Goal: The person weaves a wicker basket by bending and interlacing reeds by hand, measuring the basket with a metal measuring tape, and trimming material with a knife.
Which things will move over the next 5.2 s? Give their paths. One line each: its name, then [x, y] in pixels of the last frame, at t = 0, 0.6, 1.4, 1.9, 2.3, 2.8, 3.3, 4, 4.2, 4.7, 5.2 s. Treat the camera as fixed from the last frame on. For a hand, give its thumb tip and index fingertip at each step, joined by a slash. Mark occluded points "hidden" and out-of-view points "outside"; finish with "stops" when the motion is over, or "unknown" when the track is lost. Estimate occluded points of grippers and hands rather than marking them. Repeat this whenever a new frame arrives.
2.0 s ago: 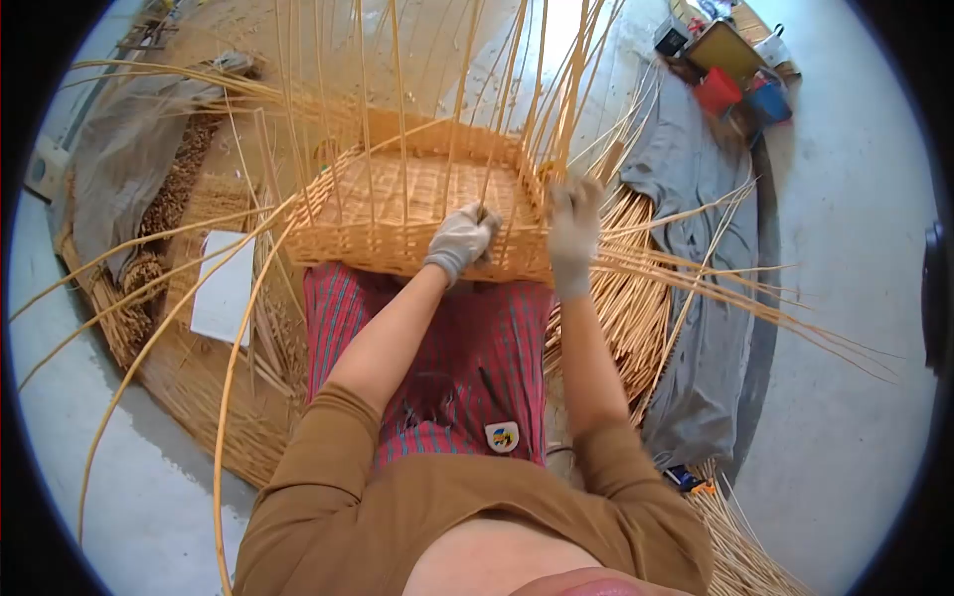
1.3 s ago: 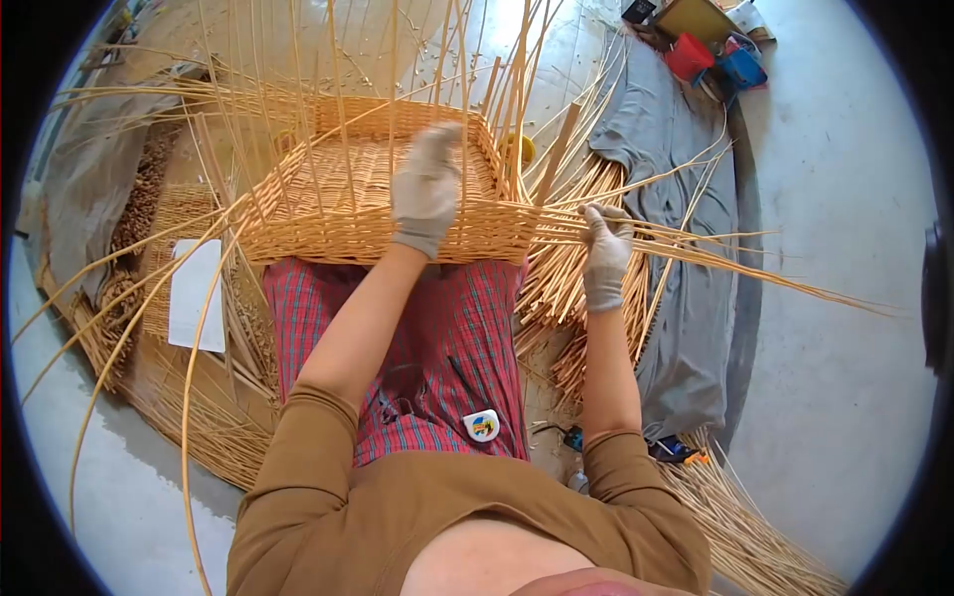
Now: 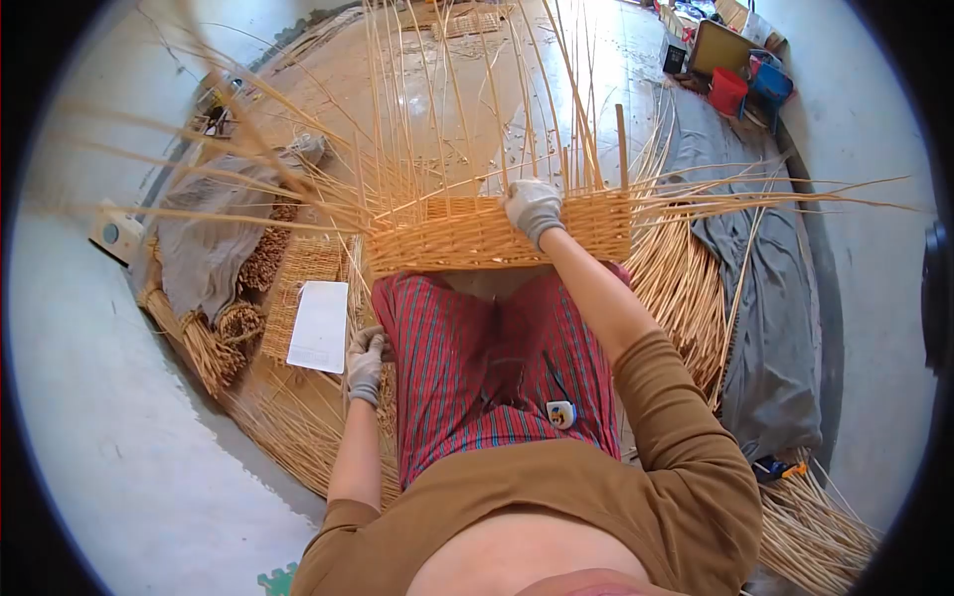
wicker basket: [499, 231] [492, 235] [492, 237] [482, 232] [487, 234] [498, 232] [471, 225] [445, 212] [439, 209] [459, 223] [456, 225]
long weaving reed: hidden hidden hidden hidden hidden [368, 376] [318, 368] [459, 212] [549, 196] [410, 166] [527, 229]
left hand: [377, 333]/[381, 328] [348, 198]/[369, 194] [337, 222]/[366, 216] [386, 270]/[372, 255] [394, 287]/[385, 275] [432, 262]/[432, 230] [387, 263]/[383, 255] [343, 246]/[336, 239] [395, 265]/[388, 257] [418, 232]/[416, 242] [425, 237]/[412, 246]
right hand: [504, 196]/[518, 193] [603, 187]/[616, 166] [596, 204]/[615, 181] [580, 201]/[602, 179] [581, 227]/[600, 196] [450, 264]/[443, 233] [327, 349]/[308, 310] [444, 190]/[443, 171] [492, 206]/[490, 204] [401, 165]/[395, 143] [498, 217]/[496, 218]

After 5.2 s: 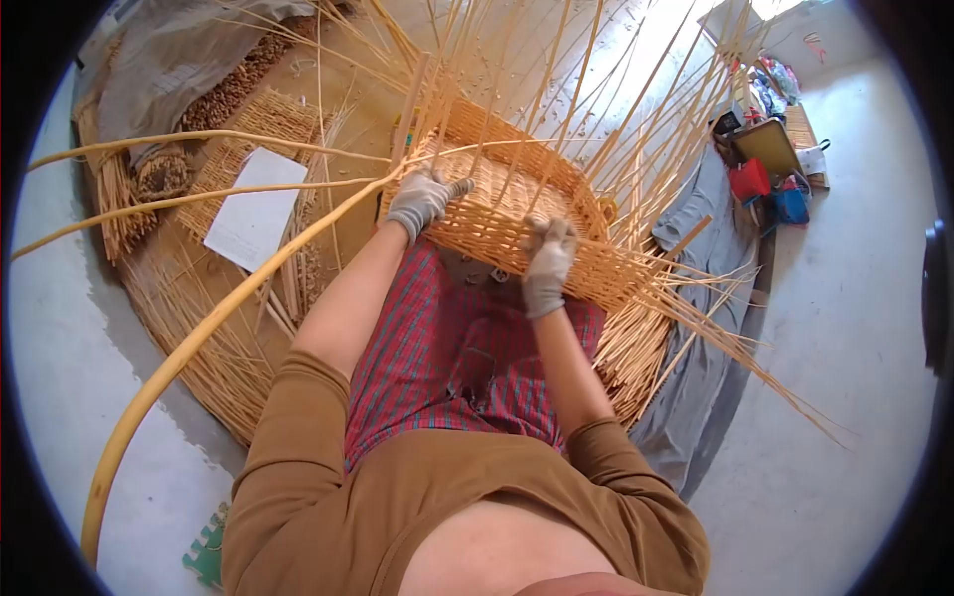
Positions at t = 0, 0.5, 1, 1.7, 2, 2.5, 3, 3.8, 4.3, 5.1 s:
wicker basket: [514, 206] [509, 195] [523, 208] [537, 207] [536, 215] [534, 213] [521, 211] [527, 204] [508, 187] [518, 195]
long weaving reed: [559, 231] [640, 257] [637, 250] [610, 212] [679, 312] [689, 321] hidden hidden hidden hidden
long weaving reed: hidden hidden hidden hidden hidden hidden [137, 318] [533, 215] [610, 203] [478, 89]
left hand: [462, 192]/[438, 191] [511, 209]/[499, 208] [526, 201]/[510, 187] [566, 218]/[552, 219] [594, 219]/[591, 203] [616, 247]/[601, 249] [366, 174]/[365, 175] [411, 140]/[413, 124] [433, 195]/[418, 165] [427, 182]/[411, 166]
right hand: [559, 221]/[553, 217] [582, 237]/[586, 238] [615, 239]/[608, 233] [641, 198]/[658, 181] [657, 285]/[657, 283] [682, 296]/[682, 288] [588, 259]/[612, 249] [580, 197]/[549, 206] [542, 193]/[540, 188] [460, 77]/[472, 64]

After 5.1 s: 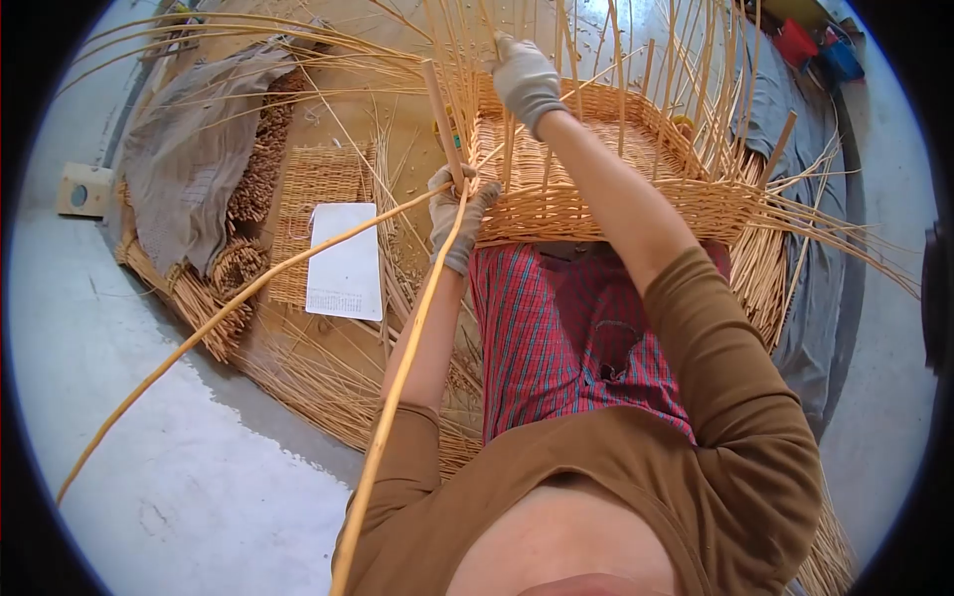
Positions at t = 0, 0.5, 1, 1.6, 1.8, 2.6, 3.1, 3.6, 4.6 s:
wicker basket: [596, 171] [576, 175] [598, 174] [617, 183] [610, 166] [635, 176] [642, 177] [648, 184] [654, 189]
long weaving reed: [499, 67] [561, 160] [581, 119] [774, 193] [766, 189] [704, 139] [697, 108] [691, 120] [800, 225]
left hand: [496, 186]/[473, 175] [487, 242]/[478, 221] [554, 162]/[552, 172] [541, 128]/[515, 124] [629, 181]/[616, 180] [683, 178]/[667, 184] [671, 161]/[663, 169] [687, 160]/[672, 170] [710, 156]/[671, 150]
right hand: [474, 64]/[478, 44] [573, 83]/[588, 42] [573, 64]/[578, 20] [694, 180]/[695, 179] [696, 175]/[703, 166] [726, 146]/[727, 126] [690, 81]/[693, 61] [701, 85]/[698, 57] [782, 206]/[776, 198]

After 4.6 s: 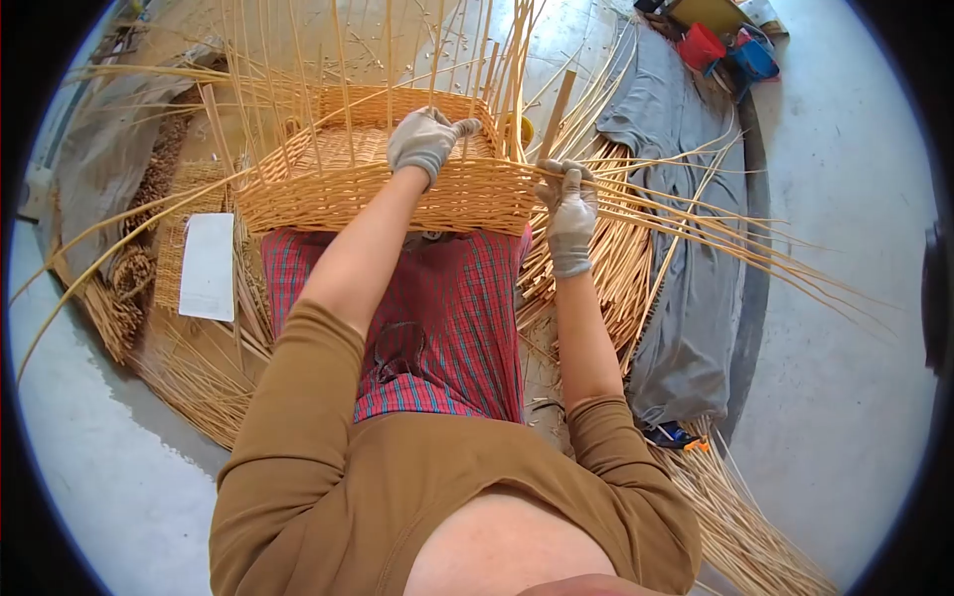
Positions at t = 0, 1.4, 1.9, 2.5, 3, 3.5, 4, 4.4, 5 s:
wicker basket: [385, 167] [385, 164] [379, 166] [373, 161] [379, 165] [370, 167] [369, 158] [352, 161] [356, 160]
long weaving reed: [358, 101] [358, 101] [358, 101] [358, 101] [250, 115] [359, 125] [262, 112] [389, 171] [415, 152]
left hand: [478, 128]/[440, 132] [532, 154]/[528, 137] [592, 111]/[571, 57] [271, 205]/[252, 189] [268, 213]/[258, 204] [266, 207]/[255, 206] [293, 174]/[297, 183] [294, 174]/[291, 183] [356, 155]/[359, 167]
right hand: [581, 168]/[572, 161] [528, 137]/[540, 106] [544, 151]/[554, 152] [218, 108]/[235, 85] [261, 88]/[265, 91] [332, 140]/[316, 163] [275, 114]/[270, 88] [385, 152]/[382, 138] [408, 130]/[416, 115]

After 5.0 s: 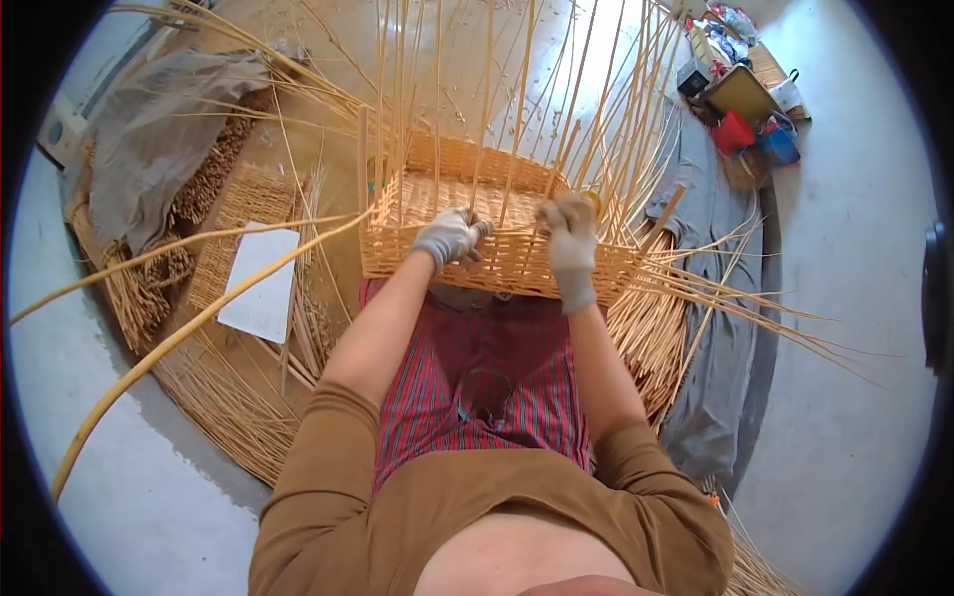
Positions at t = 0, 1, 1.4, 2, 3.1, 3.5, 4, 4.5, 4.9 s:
wicker basket: [484, 221] [498, 222] [515, 230] [511, 232] [505, 228] [492, 220] [489, 220] [499, 222] [486, 216]
long weaving reed: [544, 228] [589, 220] [665, 273] [682, 288] hidden hidden hidden hidden hidden
long weaving reed: [179, 331] [179, 331] [179, 331] [179, 331] [351, 365] [562, 226] [463, 255] [435, 93] [540, 204]
left hand: [490, 218]/[481, 227] [550, 231]/[533, 236] [544, 224]/[535, 227] [602, 238]/[588, 244] [383, 185]/[370, 171] [395, 224]/[384, 215] [402, 235]/[379, 222] [398, 222]/[379, 217] [452, 219]/[447, 206]
right hand: [548, 209]/[558, 197] [608, 196]/[612, 178] [653, 266]/[655, 258] [677, 275]/[673, 269] [382, 347]/[390, 345] [500, 225]/[501, 213] [454, 259]/[452, 244] [415, 73]/[446, 37] [531, 197]/[530, 174]

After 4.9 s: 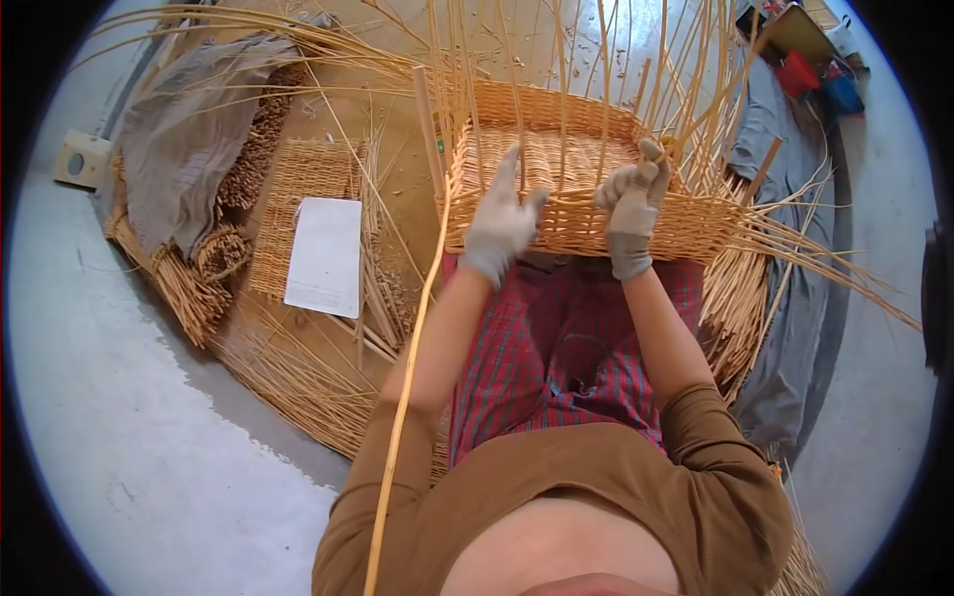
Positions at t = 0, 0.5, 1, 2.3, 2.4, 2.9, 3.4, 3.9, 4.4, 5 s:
wicker basket: [578, 179] [591, 179] [582, 181] [602, 187] [622, 195] [608, 186] [580, 189] [573, 188] [558, 178] [571, 213]
long weaving reed: [641, 167] [654, 199] [717, 214] [809, 232] [802, 248] [810, 246] hidden hidden hidden hidden
long weaving reed: [405, 387] [405, 387] [405, 387] [405, 387] [405, 387] [405, 387] [405, 387] [609, 147] [633, 65] [688, 192]
left hand: [541, 184]/[532, 168] [555, 176]/[541, 178] [597, 163]/[578, 147] [674, 189]/[663, 185] [669, 183]/[661, 172] [722, 199]/[705, 169] [675, 228]/[672, 200] [440, 167]/[448, 169] [517, 226]/[504, 170] [459, 182]/[466, 174]
right hand: [630, 159]/[626, 131] [668, 181]/[671, 158] [677, 204]/[688, 204] [755, 223]/[762, 215] [760, 223]/[759, 219] [771, 199]/[778, 189] [742, 203]/[749, 191] [589, 160]/[597, 141] [593, 104]/[599, 97] [654, 190]/[644, 166]

